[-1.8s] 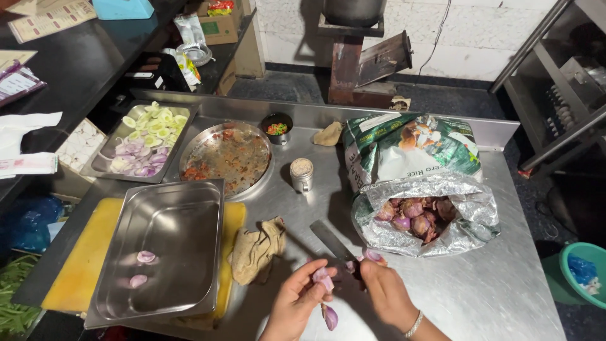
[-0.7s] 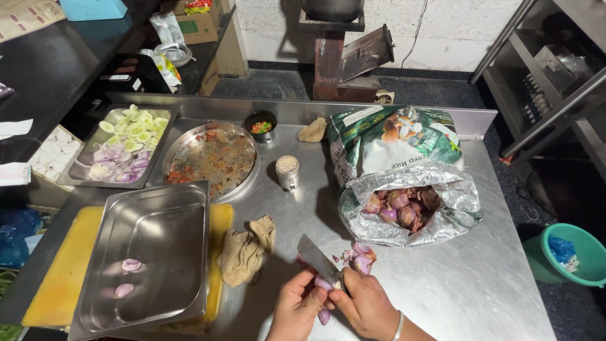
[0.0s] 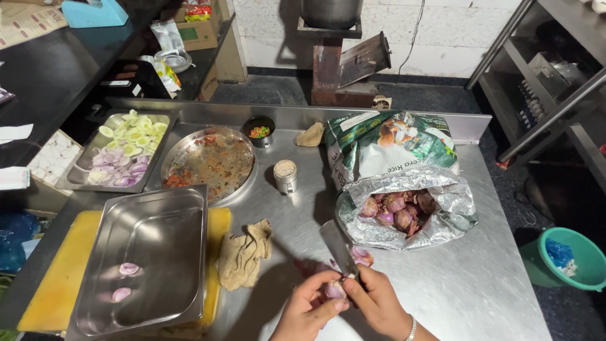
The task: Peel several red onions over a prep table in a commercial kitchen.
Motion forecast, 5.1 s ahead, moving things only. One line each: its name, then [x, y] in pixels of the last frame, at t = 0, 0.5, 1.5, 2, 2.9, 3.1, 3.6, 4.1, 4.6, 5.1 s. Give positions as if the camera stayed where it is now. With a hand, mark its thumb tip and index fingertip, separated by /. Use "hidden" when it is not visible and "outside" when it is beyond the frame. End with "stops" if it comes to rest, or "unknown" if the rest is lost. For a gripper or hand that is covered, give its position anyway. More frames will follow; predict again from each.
kitchen knife: [340, 251] [358, 249] [314, 273] [326, 263] [332, 260] [343, 251] [353, 259] [347, 252] [340, 259] [336, 263]
small red onion piece: [332, 290] [324, 282] [326, 285] [327, 281] [322, 286] [325, 292] [320, 280] [327, 283] [327, 286] [325, 298]
left hand: [335, 301]/[335, 275] [327, 293]/[327, 271] [328, 295]/[333, 279] [329, 289]/[330, 270] [344, 299]/[334, 288] [327, 286]/[326, 280] [322, 284]/[320, 269] [326, 290]/[324, 272] [330, 294]/[321, 276] [338, 315]/[324, 293]
right hand: [349, 281]/[347, 288] [361, 284]/[372, 279] [333, 298]/[347, 290] [334, 297]/[349, 287] [339, 289]/[333, 297] [335, 288]/[333, 281] [341, 300]/[345, 292] [329, 293]/[335, 280] [335, 296]/[341, 290] [337, 303]/[332, 298]

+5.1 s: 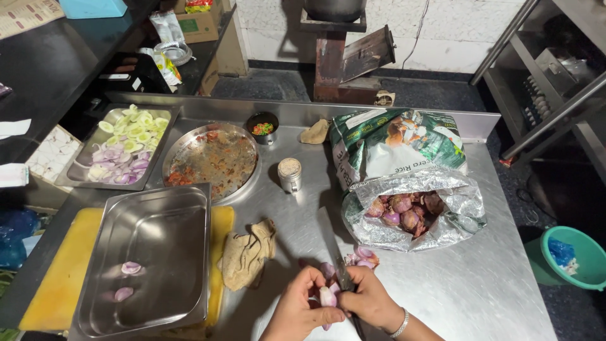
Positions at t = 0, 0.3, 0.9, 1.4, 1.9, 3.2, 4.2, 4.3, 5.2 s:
kitchen knife: [338, 260] [346, 255] [357, 251] [324, 269] [367, 253] [324, 260] [340, 244] [342, 248] [325, 255]
small red onion piece: [328, 296] [314, 288] [178, 281] stops
red onion half: hidden hidden [329, 273] [330, 274] [333, 275] [328, 289] [315, 268] [316, 274] [325, 279]
left hand: [340, 312]/[326, 289] [334, 302]/[327, 287] [195, 268]/[179, 257] [339, 275]/[342, 271] [325, 260]/[330, 263] [318, 276]/[325, 280] [321, 271]/[320, 260] [316, 270]/[311, 262] [316, 275]/[330, 273]
right hand: [338, 299]/[333, 295] [344, 301]/[337, 294] [368, 279]/[376, 272] [344, 290]/[347, 268] [347, 265]/[345, 271] [330, 312]/[343, 280] [352, 267]/[352, 280] [358, 271]/[362, 280] [327, 294]/[342, 290]

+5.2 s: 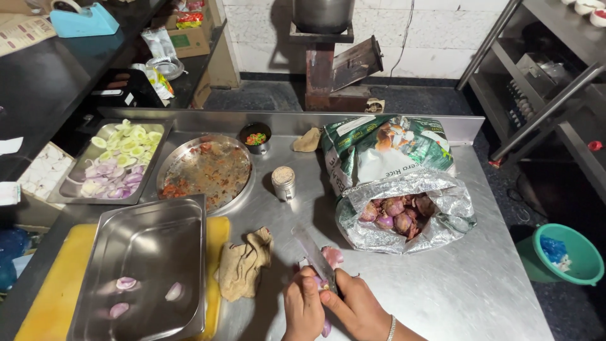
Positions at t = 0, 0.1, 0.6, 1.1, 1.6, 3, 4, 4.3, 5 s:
kitchen knife: [317, 259] [316, 257] [307, 260] [334, 268] [345, 277] [316, 283] [319, 286] [317, 290] [340, 297]
red onion half: [317, 282] [315, 282] [304, 294] [314, 300] [327, 315] [315, 306] [317, 308] [315, 311] [320, 315]
left hand: [308, 278]/[322, 276] [308, 277]/[320, 279] [295, 280]/[302, 288] [323, 324]/[324, 300] [333, 329]/[335, 305] [313, 316]/[316, 301] [313, 317]/[318, 307] [315, 317]/[321, 308] [313, 320]/[326, 306]
right hand: [320, 297]/[335, 293] [318, 296]/[329, 297] [317, 293]/[308, 308] [341, 301]/[340, 309] [344, 315]/[360, 310] [318, 325]/[331, 321] [317, 326]/[329, 322] [320, 326]/[323, 332] outside/[329, 318]

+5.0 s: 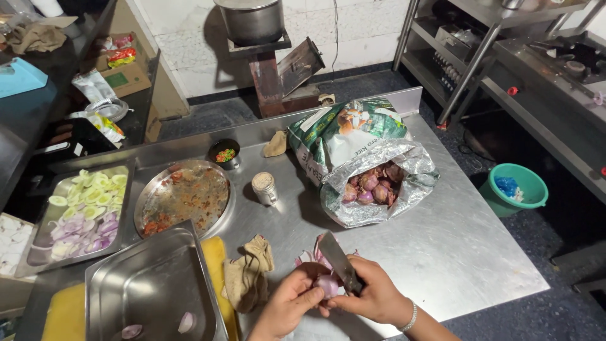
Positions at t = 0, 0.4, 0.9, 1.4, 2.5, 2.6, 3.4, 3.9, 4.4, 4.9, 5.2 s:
kitchen knife: [339, 261] [330, 258] [360, 233] [320, 257] [308, 261] [312, 254] [332, 227] [313, 239] [373, 225] [420, 225] [421, 206]
red onion half: [327, 285] [328, 284] [305, 272] [315, 272] [314, 279] [317, 275] [303, 273] [210, 279] hidden hidden hidden
whole red onion: [349, 193] [349, 193] [349, 193] [349, 193] [349, 193] [349, 193] [349, 193] [349, 193] [349, 193] [370, 196] [384, 198]
left hand: [321, 292]/[329, 276] [319, 281]/[323, 272] [292, 258]/[316, 265] [294, 261]/[312, 263] [301, 269]/[311, 266] [302, 267]/[312, 264] [291, 267]/[301, 260] [216, 282]/[219, 272] [293, 238]/[287, 233] [357, 190]/[352, 184] [389, 193]/[378, 182]
right hand: [331, 305]/[335, 283] [323, 297]/[333, 281] [340, 264]/[348, 265] [318, 291]/[327, 263] [319, 287]/[339, 284] [320, 285]/[339, 281] [343, 254]/[350, 262] [324, 261]/[335, 256] [378, 250]/[385, 258] [435, 249]/[433, 255] [433, 230]/[428, 236]

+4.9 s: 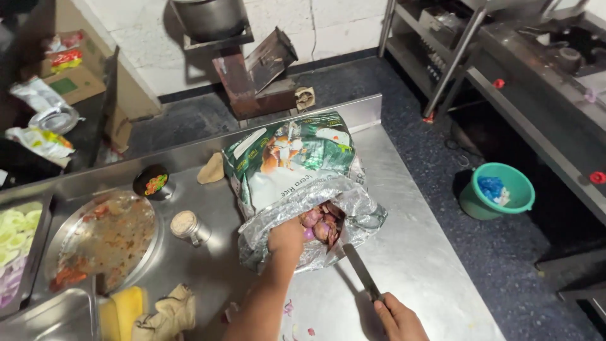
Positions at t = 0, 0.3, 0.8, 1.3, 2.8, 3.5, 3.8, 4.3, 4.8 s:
kitchen knife: [363, 273] [361, 255] [225, 297] [211, 308] [236, 305] [235, 308] [224, 307] [214, 305] [211, 314]
whole red onion: [298, 247] [311, 255] outside outside [234, 329] outside outside outside outside
left hand: [296, 230]/[292, 223] [311, 254]/[303, 238] [189, 331]/[216, 321] [170, 338]/[197, 339] outside/[230, 307] [206, 329]/[231, 311] [197, 339]/[225, 321] [197, 340]/[227, 329] outside/[217, 323]
right hand: [376, 305]/[374, 310] [371, 286]/[367, 291] outside/[251, 334] outside [255, 325]/outside outside outside outside outside

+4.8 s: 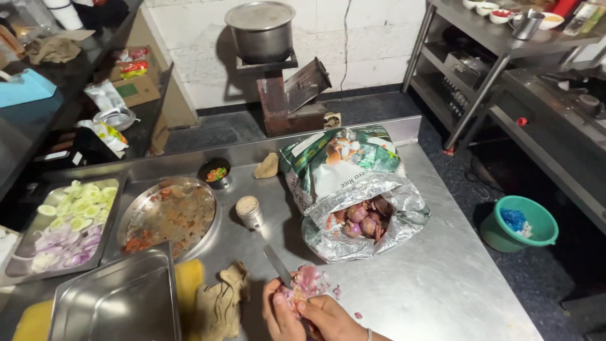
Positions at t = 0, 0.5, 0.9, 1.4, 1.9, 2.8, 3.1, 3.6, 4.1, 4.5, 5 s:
kitchen knife: [281, 270] [300, 248] [317, 252] [301, 260] [304, 260] [300, 279] [301, 277] [301, 286] [291, 315] [306, 275] [305, 291]
whole red onion: [293, 301] [304, 294] [295, 285] [300, 290] [303, 294] [299, 305] [300, 305] [302, 308] [297, 297] [305, 303] [306, 307]
left hand: [276, 293]/[286, 277] [293, 297]/[295, 276] [295, 294]/[289, 277] [303, 303]/[289, 283] [300, 306]/[294, 290] [296, 314]/[296, 296] [295, 312]/[299, 297] [298, 325]/[299, 299] [301, 316]/[299, 288] [287, 308]/[301, 282] [293, 305]/[307, 278]
right hand: [300, 303]/[295, 320] [317, 279]/[316, 287] [333, 278]/[335, 284] [313, 301]/[331, 296] [315, 303]/[332, 295] [316, 309]/[323, 313] [314, 313]/[319, 317] [318, 321]/[330, 317] [311, 332]/[323, 336] [315, 316]/[317, 310] [318, 308]/[329, 310]

